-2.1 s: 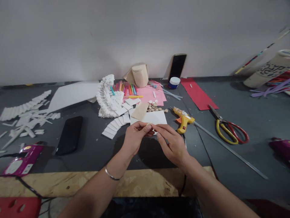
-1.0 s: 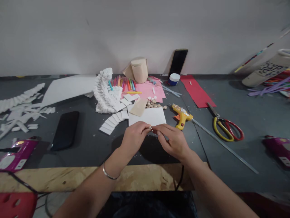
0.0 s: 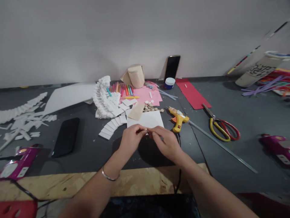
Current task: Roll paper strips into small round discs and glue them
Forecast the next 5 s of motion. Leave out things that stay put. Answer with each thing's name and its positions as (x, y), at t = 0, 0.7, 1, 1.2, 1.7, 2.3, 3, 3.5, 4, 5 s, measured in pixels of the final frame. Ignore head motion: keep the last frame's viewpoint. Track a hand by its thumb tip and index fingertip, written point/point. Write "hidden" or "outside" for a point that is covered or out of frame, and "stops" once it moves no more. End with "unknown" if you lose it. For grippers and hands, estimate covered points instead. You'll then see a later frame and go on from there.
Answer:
white rectangular foam board: (146, 121) (142, 122) (142, 123) (142, 120) (142, 126) (147, 144) stops
beige paper strip: (136, 111) hidden hidden hidden (136, 107) (146, 110) (149, 136) (149, 139) stops
left hand: (146, 130)/(147, 131) (148, 100)/(148, 101) (148, 103)/(150, 104) (144, 100)/(146, 100) (134, 110)/(132, 109) (145, 108)/(145, 107) (142, 138)/(142, 139) (137, 142)/(139, 142) (138, 140)/(136, 143) (137, 139)/(134, 142)
right hand: (153, 133)/(145, 132) (155, 128)/(158, 117) (156, 126)/(159, 113) (151, 125)/(158, 109) (156, 128)/(160, 113) (166, 127)/(165, 117) (158, 135)/(156, 136) (161, 140)/(159, 140) (158, 137)/(160, 139) (160, 135)/(164, 141)

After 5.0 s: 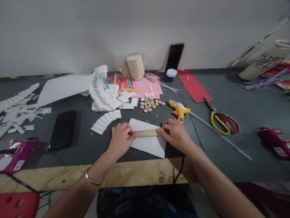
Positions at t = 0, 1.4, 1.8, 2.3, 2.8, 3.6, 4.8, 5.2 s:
beige paper strip: (146, 133) (155, 132) (153, 132) (151, 133) (150, 134) (151, 135) (147, 134) (147, 134)
left hand: (136, 133)/(133, 136) (151, 153)/(152, 135) (150, 154)/(151, 135) (158, 158)/(151, 133) (154, 153)/(149, 135) (149, 138)/(146, 134) (139, 133)/(138, 133) (138, 132)/(139, 132)
right hand: (159, 128)/(163, 134) (163, 127)/(163, 122) (147, 154)/(152, 132) (153, 153)/(153, 134) (161, 145)/(159, 131) (155, 132)/(154, 132) (156, 134)/(156, 132) (158, 132)/(157, 132)

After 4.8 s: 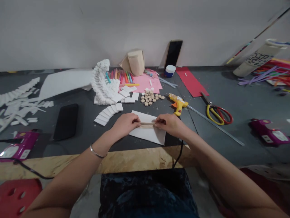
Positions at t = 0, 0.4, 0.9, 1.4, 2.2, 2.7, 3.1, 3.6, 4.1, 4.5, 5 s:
beige paper strip: (147, 125) (147, 125) (147, 126) (147, 125) (147, 126) (150, 126) (155, 127) (150, 126) (145, 126) (150, 126) (152, 123)
left hand: (139, 124)/(139, 125) (139, 123)/(139, 124) (136, 124)/(138, 125) (135, 126)/(138, 125) (136, 131)/(137, 129) (149, 141)/(147, 126) (156, 140)/(153, 126) (150, 136)/(151, 128) (140, 138)/(135, 126) (148, 125)/(146, 123) (152, 123)/(148, 124)
right hand: (156, 125)/(155, 124) (157, 123)/(157, 124) (162, 124)/(158, 125) (165, 127)/(158, 126) (166, 131)/(159, 127) (165, 135)/(159, 127) (165, 134)/(160, 127) (145, 143)/(149, 125) (150, 145)/(156, 126) (149, 144)/(155, 126) (156, 124)/(155, 122)

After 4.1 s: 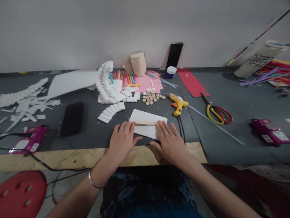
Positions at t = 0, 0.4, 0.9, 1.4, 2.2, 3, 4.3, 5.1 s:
beige paper strip: (146, 124) (151, 124) (152, 121) (149, 125) (149, 127) (149, 127) (151, 127) (146, 128)
left hand: (141, 135)/(136, 123) (149, 123)/(147, 121) (153, 121)/(149, 122) (143, 125)/(144, 126) (140, 127)/(140, 129) (140, 127)/(136, 129) (141, 127)/(153, 127) (140, 129)/(138, 130)
right hand: (151, 141)/(157, 124) (150, 141)/(155, 124) (157, 122)/(156, 121) (159, 124)/(156, 124) (160, 125)/(159, 125) (160, 125)/(163, 127) (151, 143)/(154, 126) (149, 146)/(152, 127)

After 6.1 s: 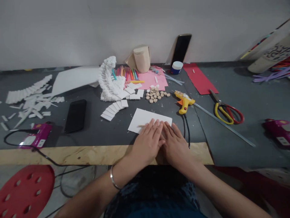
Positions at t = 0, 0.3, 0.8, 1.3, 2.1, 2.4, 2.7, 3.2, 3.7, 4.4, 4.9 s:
beige paper strip: (143, 126) (155, 127) (154, 125) (154, 124) (156, 119) (155, 115) (156, 117) (157, 118) (159, 111) (162, 109) (159, 116)
left hand: (161, 139)/(159, 124) (163, 144)/(153, 125) (150, 132)/(151, 124) (149, 126)/(148, 126) (152, 119)/(152, 123) (152, 117)/(152, 122) (149, 116)/(148, 119) (151, 117)/(148, 121) (153, 115)/(150, 118) (159, 117)/(158, 121) (160, 121)/(158, 123)
right hand: (158, 141)/(156, 127) (158, 142)/(156, 127) (163, 134)/(160, 125) (162, 123)/(163, 124) (160, 119)/(160, 121) (156, 116)/(157, 122) (156, 111)/(155, 123) (158, 115)/(154, 121) (166, 110)/(163, 108) (165, 107)/(163, 109) (165, 104)/(166, 103)

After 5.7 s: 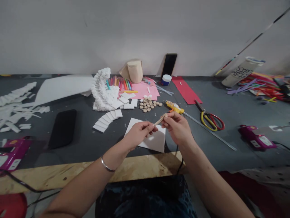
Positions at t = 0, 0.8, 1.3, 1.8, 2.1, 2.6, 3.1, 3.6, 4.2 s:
beige paper strip: (158, 122) (156, 125) (158, 125) (156, 125) (157, 128) (151, 130) (148, 127) (150, 125) (149, 123)
left hand: (156, 125)/(157, 131) (157, 125)/(157, 126) (157, 127)/(155, 129) (155, 126)/(154, 127) (155, 129)/(155, 130) (150, 129)/(149, 131) (146, 129)/(145, 126) (144, 123)/(148, 123) (144, 119)/(146, 121)
right hand: (164, 116)/(167, 118) (162, 122)/(164, 124) (163, 123)/(163, 125) (160, 124)/(160, 125) (159, 127)/(156, 124) (154, 131)/(155, 134) (156, 130)/(157, 134) (157, 129)/(157, 133) (155, 128)/(157, 132)

